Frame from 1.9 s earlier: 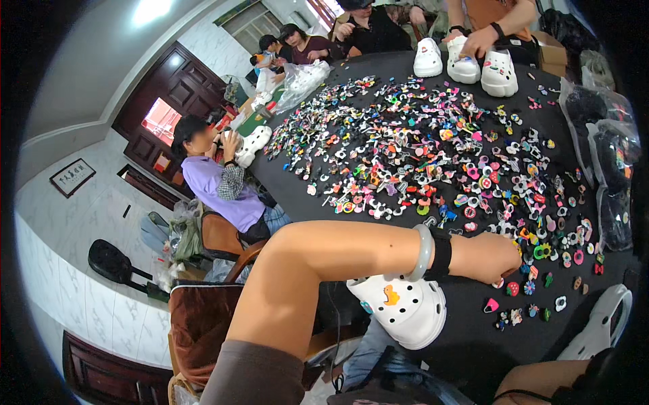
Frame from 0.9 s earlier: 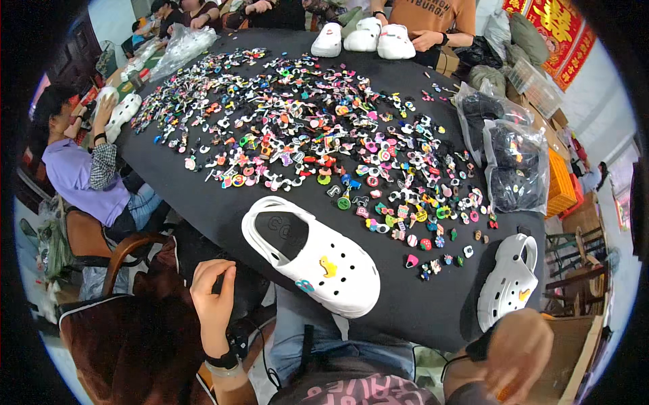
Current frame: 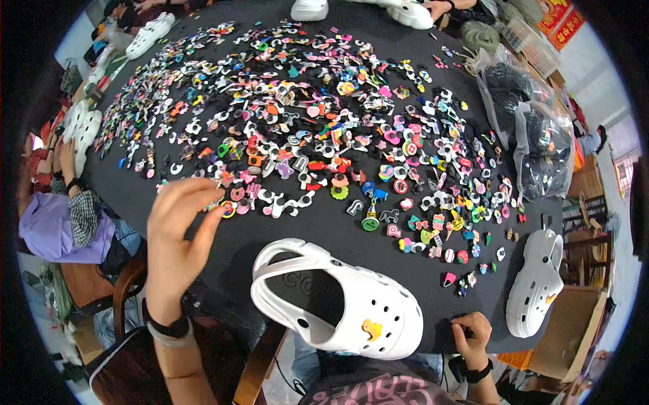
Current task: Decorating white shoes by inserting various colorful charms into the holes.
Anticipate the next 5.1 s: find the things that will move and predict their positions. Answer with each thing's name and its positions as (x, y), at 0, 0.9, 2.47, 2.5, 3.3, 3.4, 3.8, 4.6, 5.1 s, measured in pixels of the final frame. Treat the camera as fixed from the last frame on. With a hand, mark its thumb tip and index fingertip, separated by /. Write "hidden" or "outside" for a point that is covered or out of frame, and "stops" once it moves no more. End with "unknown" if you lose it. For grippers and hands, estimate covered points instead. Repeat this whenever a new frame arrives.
white clog with orange dinosaur charm: (340, 301) (340, 301) (340, 301) (340, 301) (340, 301) (340, 301) (341, 308) (428, 329) (382, 314)
left hand: (216, 210)/(217, 195) (302, 183)/(317, 173) (282, 199)/(306, 170) (278, 199)/(302, 170) (194, 220)/(199, 205) (206, 243)/(204, 227) (233, 258)/(221, 237) (293, 288)/(296, 253) (270, 257)/(280, 233)
right hand: (454, 324)/(456, 324) (445, 327)/(449, 323) (445, 327)/(447, 324) (444, 327)/(446, 324) (451, 327)/(451, 324) (448, 329)/(449, 325) (438, 332)/(441, 327) (436, 354)/(456, 308) (411, 352)/(429, 305)

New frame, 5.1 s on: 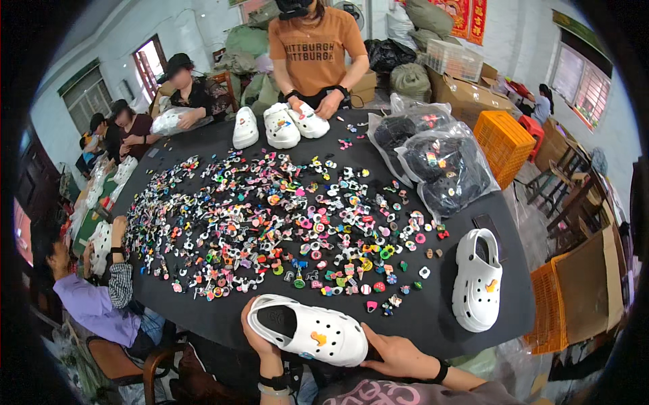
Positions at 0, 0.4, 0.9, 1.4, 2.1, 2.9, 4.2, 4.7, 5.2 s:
white clog with orange dinosaur charm: (308, 330) (304, 333) (301, 329) (301, 330) (305, 330) (305, 329) (294, 328) stops
left hand: (249, 312)/(253, 299) (247, 313)/(251, 300) (250, 310)/(251, 297) (246, 310)/(253, 296) (251, 310)/(261, 296) (251, 303)/(260, 292) (202, 324)/(193, 317) (168, 323)/(165, 325) (189, 328)/(182, 327)
right hand: (364, 366)/(365, 327) (361, 369)/(360, 329) (358, 365)/(352, 327) (356, 366)/(357, 333) (360, 370)/(363, 339) (368, 341)/(363, 329) (402, 346)/(402, 342) (178, 152)/(198, 162) (169, 235)/(172, 236)

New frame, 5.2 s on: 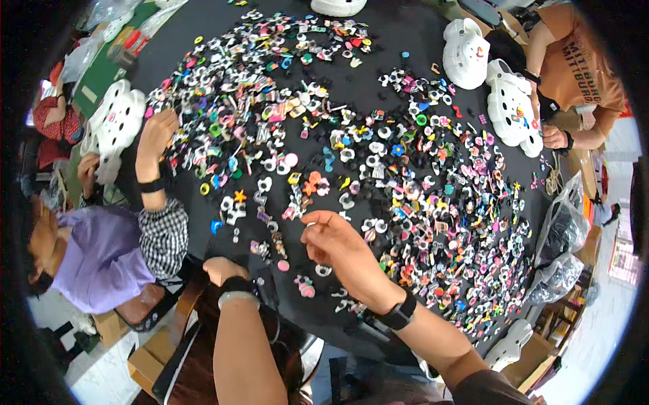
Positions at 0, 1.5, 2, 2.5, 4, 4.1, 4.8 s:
green and white figure charm: hidden (306, 128) (288, 170) (282, 208) (280, 253) stops
left hand: (235, 269)/(220, 261) (197, 263)/(199, 263) (193, 276)/(201, 272) (200, 273)/(204, 276) (197, 274)/(209, 268) (197, 274)/(209, 269) (204, 273)/(208, 273)
right hand: (310, 233)/(304, 220) (306, 132)/(309, 119) (302, 151)/(291, 153) (293, 192)/(282, 195) (222, 169)/(219, 161) (221, 168)/(218, 160) (267, 170)/(264, 161)

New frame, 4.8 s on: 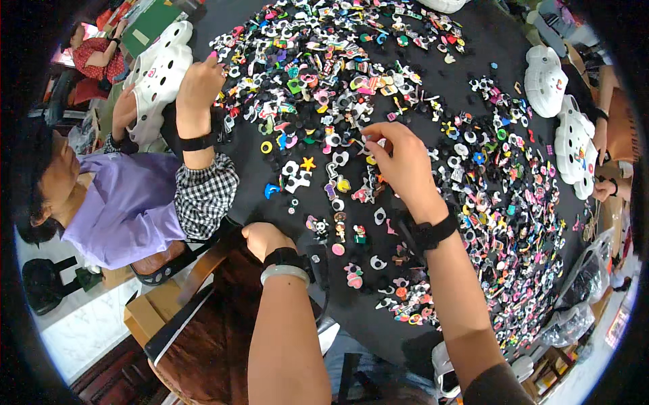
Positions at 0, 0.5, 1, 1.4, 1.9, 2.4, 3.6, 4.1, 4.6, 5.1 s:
left hand: (257, 234)/(259, 235) (244, 237)/(260, 233) (249, 237)/(262, 232) (249, 235)/(265, 231) (246, 234)/(260, 230) (243, 233)/(256, 232) (252, 226)/(265, 226) (255, 245)/(278, 248) (260, 247)/(283, 250) (263, 247)/(284, 248)
right hand: (369, 147)/(369, 137) (356, 173)/(354, 160) (374, 165)/(379, 163) (399, 153)/(400, 149) (411, 208)/(409, 202) (416, 202)/(415, 195) (426, 221)/(428, 206) (392, 222)/(394, 213) (348, 176)/(336, 158) (342, 204)/(337, 191)

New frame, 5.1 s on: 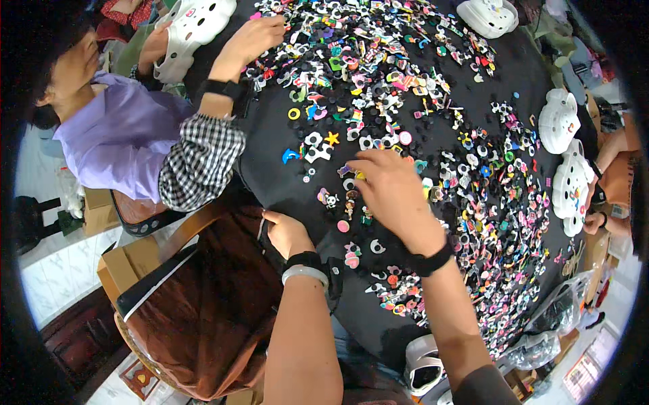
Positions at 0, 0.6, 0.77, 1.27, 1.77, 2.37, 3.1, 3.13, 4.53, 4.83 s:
light blue and white charm: hidden hidden hidden hidden (350, 154) (348, 156) (345, 159) (356, 156) (435, 271) (440, 317)
right hand: (358, 183)/(356, 169) (329, 186)/(320, 165) (313, 179)/(303, 156) (363, 164)/(348, 144) (385, 129)/(377, 114) (352, 170)/(355, 167) (353, 158)/(349, 160) (361, 156)/(353, 158) (447, 272)/(430, 265) (454, 315)/(433, 310)

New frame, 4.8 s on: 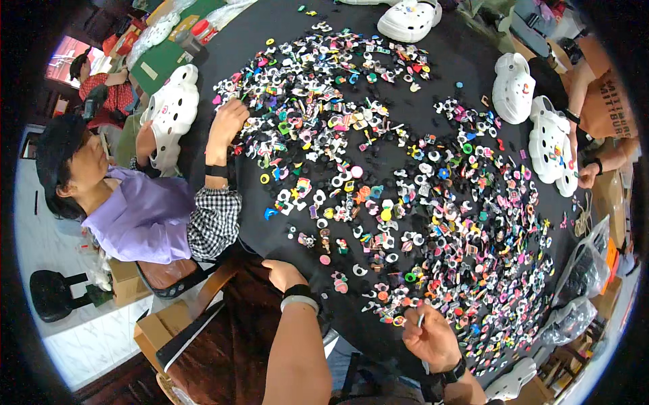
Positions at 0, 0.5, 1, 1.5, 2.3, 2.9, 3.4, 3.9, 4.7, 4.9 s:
light blue and white charm: (421, 319) (449, 351) (463, 366) (471, 375) (445, 396) (467, 377) (489, 366) hidden hidden hidden
left hand: (261, 261)/(281, 266) (253, 258)/(271, 261) (273, 250)/(253, 253) (263, 257)/(254, 243) (256, 260)/(253, 254) (269, 258)/(271, 256) (279, 253)/(286, 252) (236, 247)/(217, 232) (255, 260)/(273, 265) (258, 262)/(277, 268)
right hand: (434, 315)/(414, 314) (522, 358)/(522, 347) outside/(497, 401) (472, 380)/(472, 375) (441, 402)/(451, 391) (463, 381)/(470, 375) (484, 367)/(492, 366) (496, 366)/(506, 359) (428, 167)/(437, 149) (403, 172)/(413, 149)

